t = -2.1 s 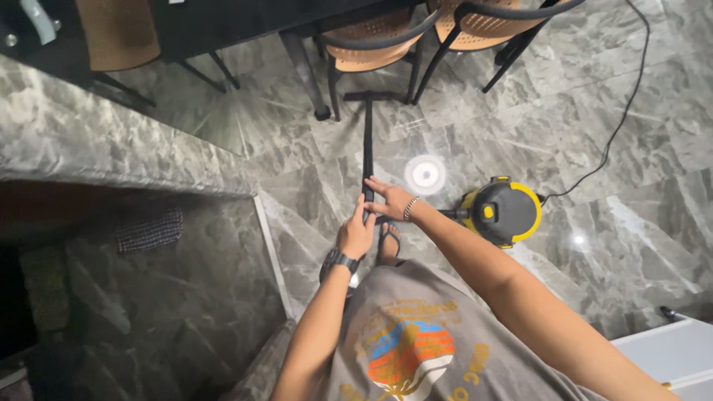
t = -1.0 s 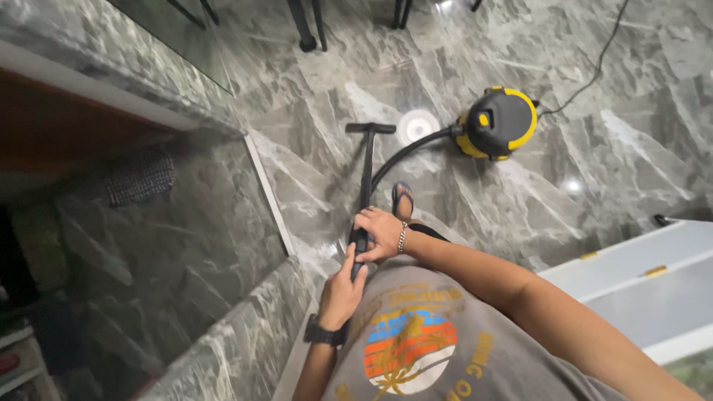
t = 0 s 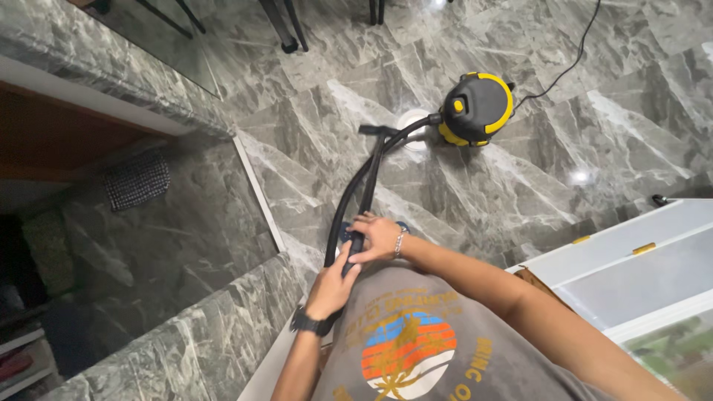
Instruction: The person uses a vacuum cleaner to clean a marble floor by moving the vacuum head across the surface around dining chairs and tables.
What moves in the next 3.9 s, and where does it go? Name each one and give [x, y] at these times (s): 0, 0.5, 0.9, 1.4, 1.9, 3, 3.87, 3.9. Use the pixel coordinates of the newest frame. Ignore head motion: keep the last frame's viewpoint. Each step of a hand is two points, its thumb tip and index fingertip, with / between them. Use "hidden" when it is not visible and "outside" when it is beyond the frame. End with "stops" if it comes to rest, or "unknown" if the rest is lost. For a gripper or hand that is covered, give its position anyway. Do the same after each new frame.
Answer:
black vacuum wand with floor head: [371, 184] [383, 113] [412, 57] [413, 33] [435, 7] outside outside outside
left hand: [357, 265]/[347, 236] [371, 188]/[363, 164] [404, 124]/[397, 99] [391, 99]/[387, 72] [409, 74]/[407, 49] [384, 72]/[383, 44] stops
right hand: [356, 262]/[352, 229] [365, 179]/[365, 153] [399, 114]/[401, 90] [384, 98]/[393, 73] [405, 73]/[414, 49] [379, 69]/[389, 42] stops

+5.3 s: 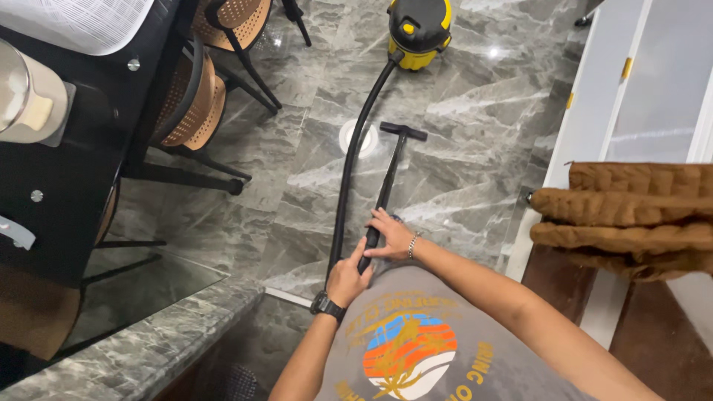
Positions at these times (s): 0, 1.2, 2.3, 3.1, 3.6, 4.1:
black vacuum wand with floor head: [389, 184] [399, 152] [368, 139] [377, 102] [391, 112] [388, 97]
left hand: [371, 266]/[364, 235] [399, 221]/[387, 199] [362, 216]/[348, 193] [371, 164]/[360, 144] [382, 172]/[374, 152] [379, 156]/[368, 138]
right hand: [367, 255]/[367, 225] [393, 218]/[393, 187] [358, 216]/[357, 185] [366, 161]/[368, 138] [378, 169]/[383, 144] [372, 151]/[376, 131]

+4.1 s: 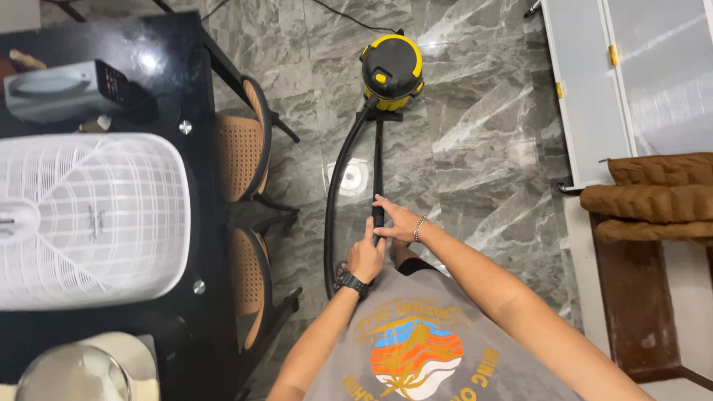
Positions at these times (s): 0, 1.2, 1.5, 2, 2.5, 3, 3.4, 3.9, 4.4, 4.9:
black vacuum wand with floor head: [379, 167] [383, 88] [405, 81] [502, 104] [516, 180] [496, 214] [481, 219] [425, 225] [414, 213] [400, 232]
left hand: [384, 239]/[368, 217] [370, 152]/[363, 127] [376, 139]/[378, 112] [450, 112]/[466, 101] [490, 150]/[506, 159] [489, 170]/[502, 191] [479, 176]/[486, 192] [427, 173]/[433, 198] [435, 129]/[439, 156] [419, 167]/[424, 188]
right hand: [376, 233]/[373, 203] [366, 152]/[371, 126] [372, 142]/[385, 119] [443, 116]/[467, 117] [488, 153]/[490, 174] [484, 176]/[477, 197] [475, 180]/[463, 201] [429, 181]/[421, 201] [437, 132]/[429, 161] [423, 165]/[413, 198]

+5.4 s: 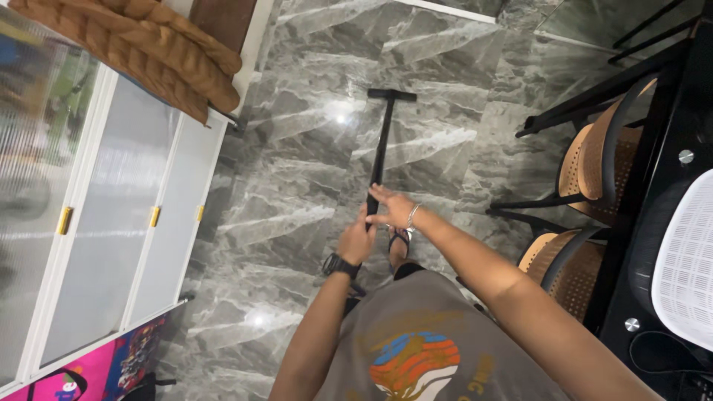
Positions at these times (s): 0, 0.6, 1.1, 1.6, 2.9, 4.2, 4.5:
black vacuum wand with floor head: [381, 150] [362, 220] [372, 247] [422, 214] [400, 254] [478, 198] [485, 189]
left hand: [375, 225]/[364, 201] [349, 313]/[340, 285] [351, 352]/[345, 308] [411, 299]/[401, 264] [386, 347]/[373, 315] [472, 280]/[460, 248] [480, 271]/[472, 240]
right hand: [370, 222]/[371, 189] [342, 312]/[348, 275] [351, 324]/[358, 288] [407, 279]/[410, 245] [380, 333]/[386, 290] [459, 261]/[462, 225] [469, 248]/[473, 215]

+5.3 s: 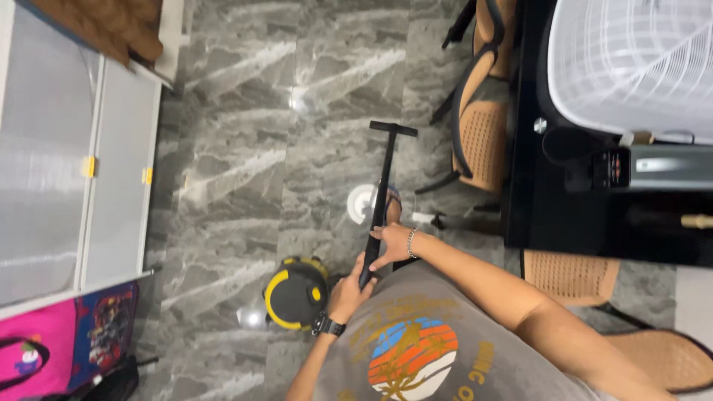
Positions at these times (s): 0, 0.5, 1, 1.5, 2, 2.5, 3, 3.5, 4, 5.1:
black vacuum wand with floor head: [383, 187] [383, 200] [408, 179] [385, 219] [362, 225] [345, 204] [324, 213] [296, 220] [269, 219] [274, 146]
left hand: [374, 280]/[361, 249] [378, 286]/[365, 252] [403, 262]/[395, 231] [379, 299]/[367, 265] [355, 308]/[340, 278] [360, 279]/[341, 254] [349, 288]/[326, 267] [322, 295]/[300, 274] [284, 297]/[266, 274] [282, 209]/[268, 189]
right hand: [375, 270]/[376, 230] [372, 275]/[376, 235] [401, 247]/[406, 214] [374, 287]/[378, 246] [349, 298]/[346, 264] [354, 269]/[345, 245] [339, 280]/[327, 255] [315, 286]/[302, 262] [279, 288]/[272, 262] [277, 202]/[274, 178]

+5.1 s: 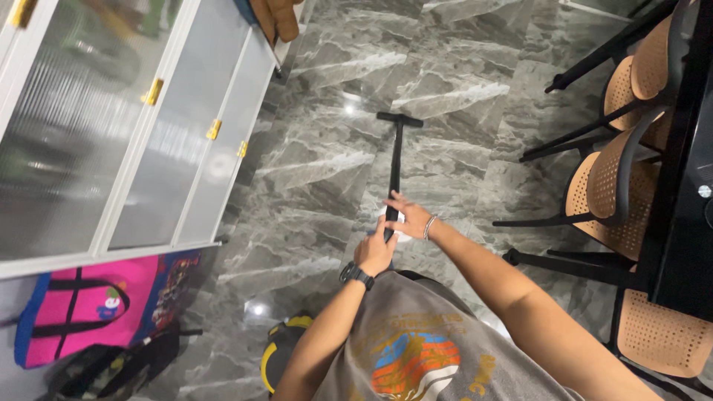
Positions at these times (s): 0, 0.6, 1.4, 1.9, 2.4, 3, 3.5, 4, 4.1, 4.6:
black vacuum wand with floor head: [396, 169] [403, 151] [371, 260] [407, 212] [433, 193] [420, 296] [417, 340] [474, 282] [483, 262] [512, 202]
left hand: [396, 236]/[382, 213] [398, 210]/[387, 187] [363, 343]/[352, 311] [403, 286]/[391, 259] [428, 260]/[418, 238] [410, 374]/[398, 342] outside/[390, 382] [463, 352]/[454, 321] [476, 330]/[464, 297] [512, 243]/[492, 216]
right hand: [388, 226]/[385, 200] [391, 198]/[394, 175] [355, 328]/[359, 297] [394, 272]/[396, 243] [417, 249]/[418, 222] [403, 366]/[406, 332] outside/[402, 377] [450, 328]/[462, 297] [463, 311]/[473, 284] [513, 254]/[491, 249]

